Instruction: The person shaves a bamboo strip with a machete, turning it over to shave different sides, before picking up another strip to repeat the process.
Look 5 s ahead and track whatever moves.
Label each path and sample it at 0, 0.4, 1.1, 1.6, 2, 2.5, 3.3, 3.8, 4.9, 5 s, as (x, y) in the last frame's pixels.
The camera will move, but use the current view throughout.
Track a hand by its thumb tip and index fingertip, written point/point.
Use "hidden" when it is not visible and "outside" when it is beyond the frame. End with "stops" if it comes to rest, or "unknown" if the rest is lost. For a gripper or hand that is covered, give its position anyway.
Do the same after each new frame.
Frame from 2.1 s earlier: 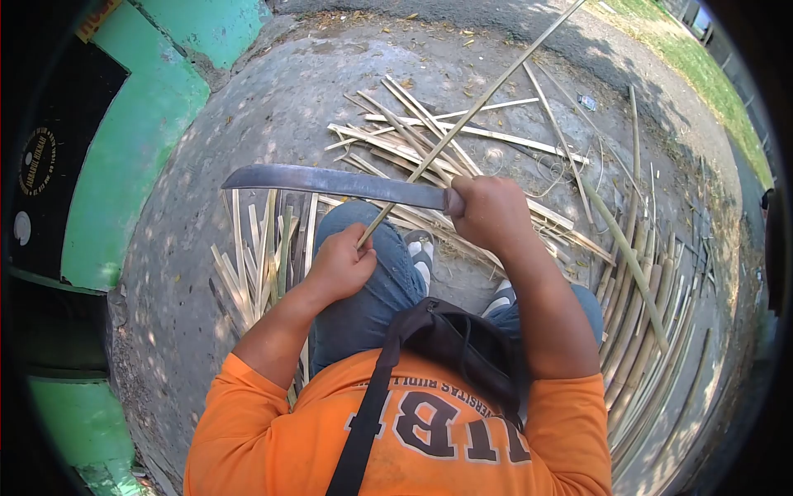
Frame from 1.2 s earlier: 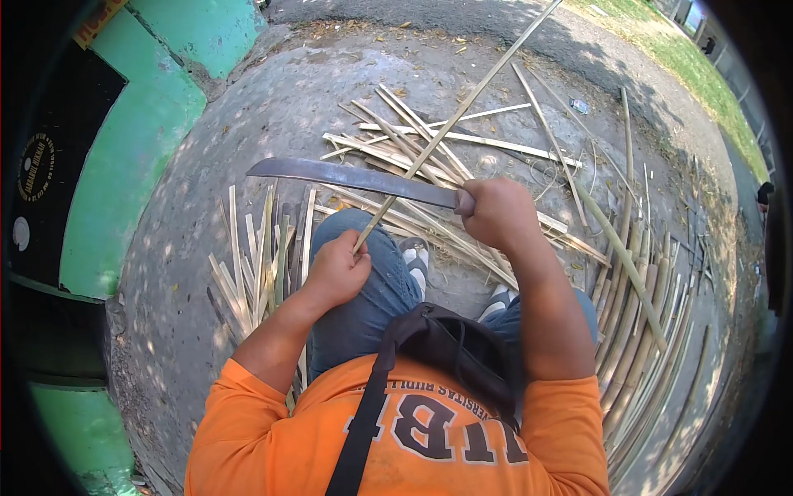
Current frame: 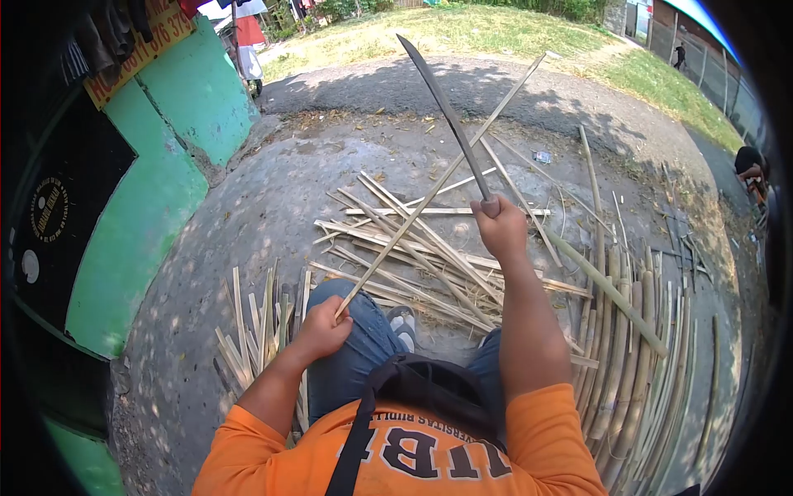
machete with wooden handle: (455, 125) (608, 106) (578, 335) (541, 413) (550, 394) (566, 393) (588, 381) (629, 344) (724, 289) (705, 264)
long bamboo strip with green back: (439, 185) (389, 161) (373, 158) (341, 169) (309, 168) (312, 182) (325, 192) (331, 188) (358, 188) (355, 189)
left hand: (350, 320)/(343, 317) (309, 339)/(302, 339) (297, 340)/(292, 341) (295, 340)/(288, 340) (284, 333)/(279, 332) (286, 329)/(282, 330) (295, 328)/(292, 328) (295, 326)/(291, 324) (314, 332)/(305, 331) (316, 335)/(306, 334)
right hand: (475, 202)/(485, 209) (533, 182)/(533, 202) (524, 422)/(528, 426) (536, 447)/(546, 439) (619, 389)/(608, 381) (633, 394)/(634, 386) (672, 386)/(665, 362) (676, 381)/(671, 367) (674, 340)/(678, 332) (665, 323)/(667, 319)

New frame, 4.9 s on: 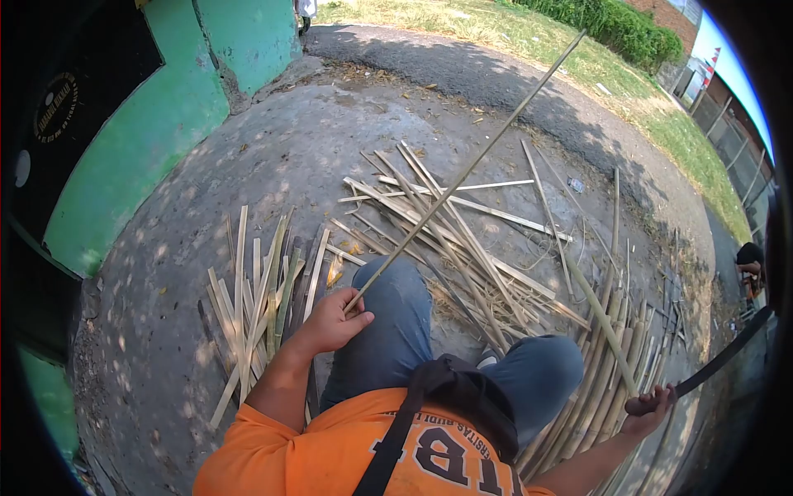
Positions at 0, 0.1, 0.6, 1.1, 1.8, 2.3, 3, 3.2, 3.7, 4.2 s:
machete with wooden handle: (715, 365) (708, 341) (509, 155) (439, 206) (409, 238) (412, 237) (419, 229) (428, 217) (469, 187) (585, 178)
long bamboo strip with green back: (465, 174) (465, 175) (475, 140) (496, 193) (514, 194) (498, 194) (502, 197) (500, 192) (500, 219) (506, 207)
left hand: (371, 316)/(359, 313) (377, 321)/(363, 318) (394, 273)/(371, 273) (405, 291)/(381, 287) (426, 301)/(396, 287) (414, 299)/(387, 289) (417, 298)/(392, 293) (420, 298)/(393, 294) (412, 313)/(384, 303) (413, 315)/(385, 306)
right hand: (669, 391)/(671, 385) (666, 376)/(667, 373) (540, 248)/(552, 257) (500, 275)/(507, 267) (498, 259)/(504, 260) (497, 262)/(503, 263) (507, 258)/(511, 260) (507, 260)/(513, 260) (526, 247)/(531, 248) (547, 229)/(544, 240)

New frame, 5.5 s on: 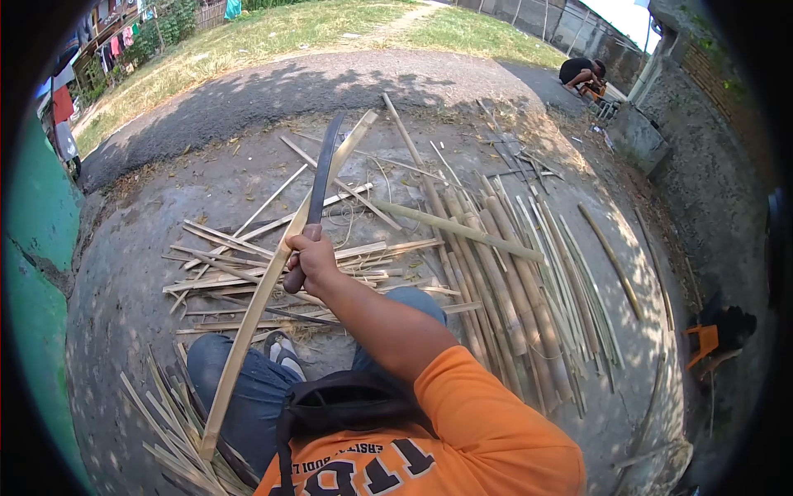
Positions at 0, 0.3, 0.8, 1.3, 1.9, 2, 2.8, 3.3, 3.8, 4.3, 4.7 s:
machete with wooden handle: (318, 192) (318, 199) (320, 191) (310, 200) (305, 199) (304, 198) (299, 195) (251, 196) (212, 182) (173, 352) (179, 344)
long bamboo strip with green back: (278, 264) (279, 272) (280, 274) (280, 284) (279, 290) (280, 287) (267, 296) (222, 291) (188, 261) (179, 225) (187, 238)
right hand: (286, 238)/(294, 235) (290, 240)/(294, 235) (289, 241)/(297, 237) (287, 245)/(290, 240) (286, 250)/(290, 243) (285, 248)/(288, 241) (274, 245)/(279, 244) (225, 251)/(227, 245) (245, 257)/(256, 246) (242, 318)/(245, 311) (244, 303)/(251, 299)

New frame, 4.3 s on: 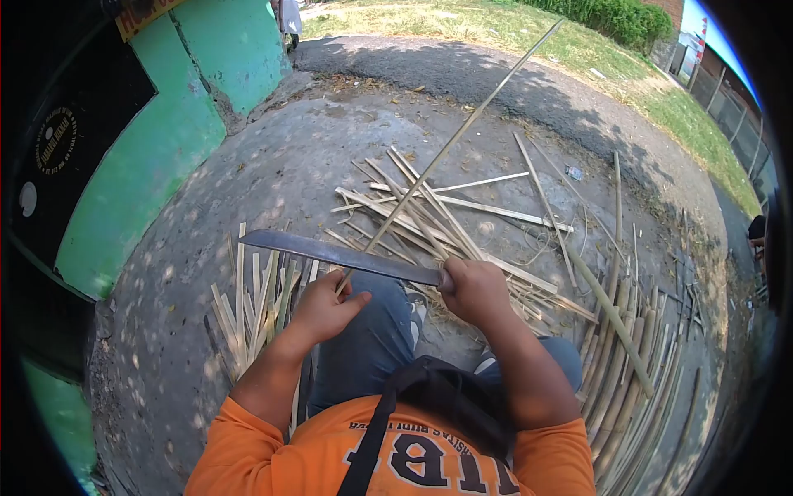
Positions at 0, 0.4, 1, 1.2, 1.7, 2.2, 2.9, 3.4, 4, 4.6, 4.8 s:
machete with wooden handle: (351, 258) (360, 255) (359, 246) (356, 252) (353, 271) (357, 264) (363, 261) (360, 260) (379, 231) (388, 224) (405, 198)
long bamboo strip with green back: (440, 157) (440, 174) (438, 184) (442, 189) (456, 196) (469, 186) (461, 199) (461, 192) (459, 200) (458, 202) (452, 198)
left hand: (368, 296)/(344, 297) (374, 305)/(348, 301) (369, 309)/(341, 308) (370, 311)/(343, 309) (373, 314)/(348, 309) (382, 307)/(356, 303) (365, 320)/(341, 314) (366, 322)/(343, 316) (362, 327)/(340, 321) (356, 328)/(335, 323) (352, 327)/(331, 323)
right hand: (445, 279)/(454, 276) (454, 267)/(463, 268) (446, 270)/(454, 269) (444, 273)/(453, 273) (444, 276)/(453, 277) (453, 267)/(462, 267) (459, 266)/(466, 267) (459, 264)/(464, 265) (470, 256)/(478, 256) (479, 254)/(485, 252) (485, 248)/(491, 249)

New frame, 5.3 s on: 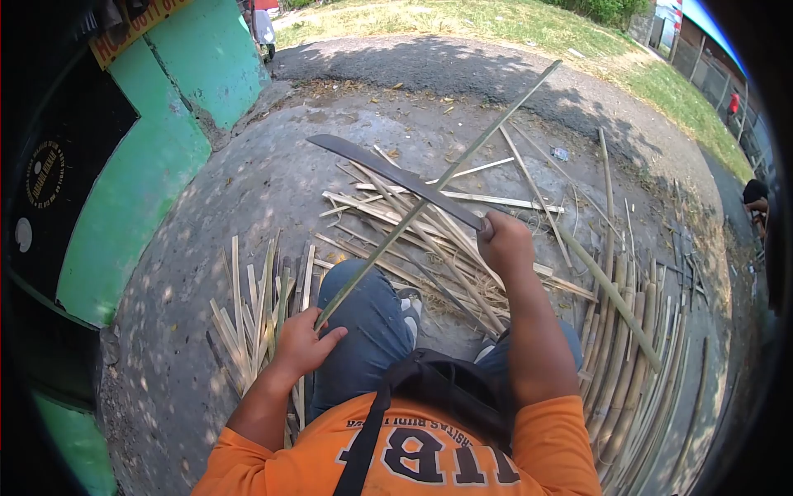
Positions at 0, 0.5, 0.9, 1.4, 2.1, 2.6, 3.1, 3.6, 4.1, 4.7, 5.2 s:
machete with wooden handle: (406, 180) (384, 216) (413, 182) (395, 193) (367, 214) (390, 201) (401, 192) (373, 222) (392, 211) stops
long bamboo strip with green back: (431, 192) (448, 198) (448, 201) (447, 189) (441, 179) (443, 187) (435, 183) (437, 182) (442, 196) (445, 199) (448, 202)
left hand: (344, 333)/(322, 327) (346, 344)/(324, 340) (351, 347)/(326, 337) (357, 337)/(332, 328) (361, 337)/(338, 331) (357, 336)/(332, 332) (353, 339)/(328, 335) (352, 341)/(328, 338) (334, 340)/(313, 337) (325, 333)/(308, 332) (329, 328)/(311, 327)
right hand: (484, 225)/(490, 227) (480, 231)/(486, 229) (468, 263)/(481, 261) (454, 274)/(465, 268) (454, 255)/(467, 245) (478, 246)/(479, 241) (466, 245)/(479, 241) (444, 262)/(461, 256) (469, 243)/(485, 237) (459, 248)/(476, 244) (471, 246)/(478, 240)

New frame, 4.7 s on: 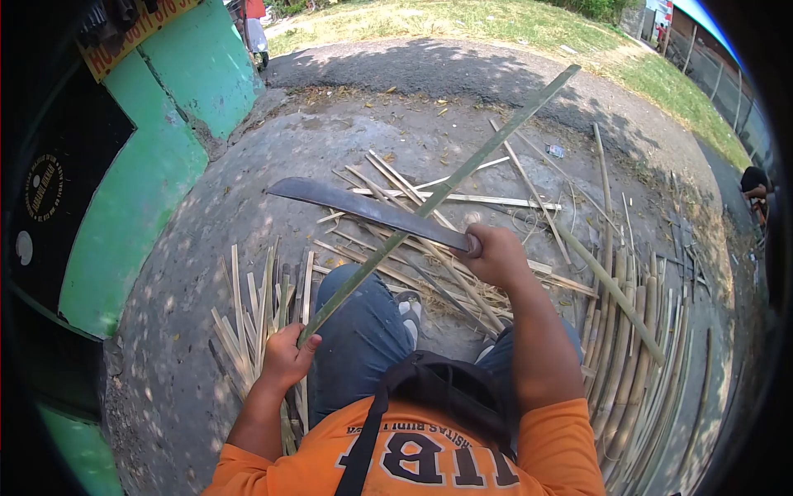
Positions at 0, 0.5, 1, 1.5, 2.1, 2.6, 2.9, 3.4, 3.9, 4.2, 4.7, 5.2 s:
machete with wooden handle: (379, 212) (380, 218) (381, 215) (458, 147) (536, 150) (538, 155) (524, 153) (463, 198) (433, 279) (454, 252) (480, 219) (437, 203)
long bamboo strip with green back: (434, 201) (440, 204) (438, 208) (444, 219) (364, 198) (259, 328) (258, 319) stops
thin pale bamboo strip: hidden hidden hidden hidden hidden hidden hidden hidden hidden (419, 221) (456, 173) (440, 154)
left hand: (322, 337)/(306, 337) (327, 333)/(310, 332) (323, 336)/(310, 336) (314, 357)/(307, 363) (272, 348)/(279, 369) (248, 423)/(226, 420) (284, 450)/(283, 458) (267, 348)/(267, 346) (355, 146)/(358, 145) (418, 175)/(413, 174) (382, 157)/(385, 163) (372, 151)/(380, 157)
right hand: (453, 249)/(470, 244) (465, 246)/(472, 240) (462, 246)/(472, 241) (493, 218)/(505, 217) (521, 209)/(529, 221) (518, 208)/(525, 223) (510, 211)/(519, 227) (494, 250)/(506, 231) (477, 293)/(483, 285) (491, 279)/(500, 272) (496, 253)/(504, 248) (468, 231)/(476, 228)

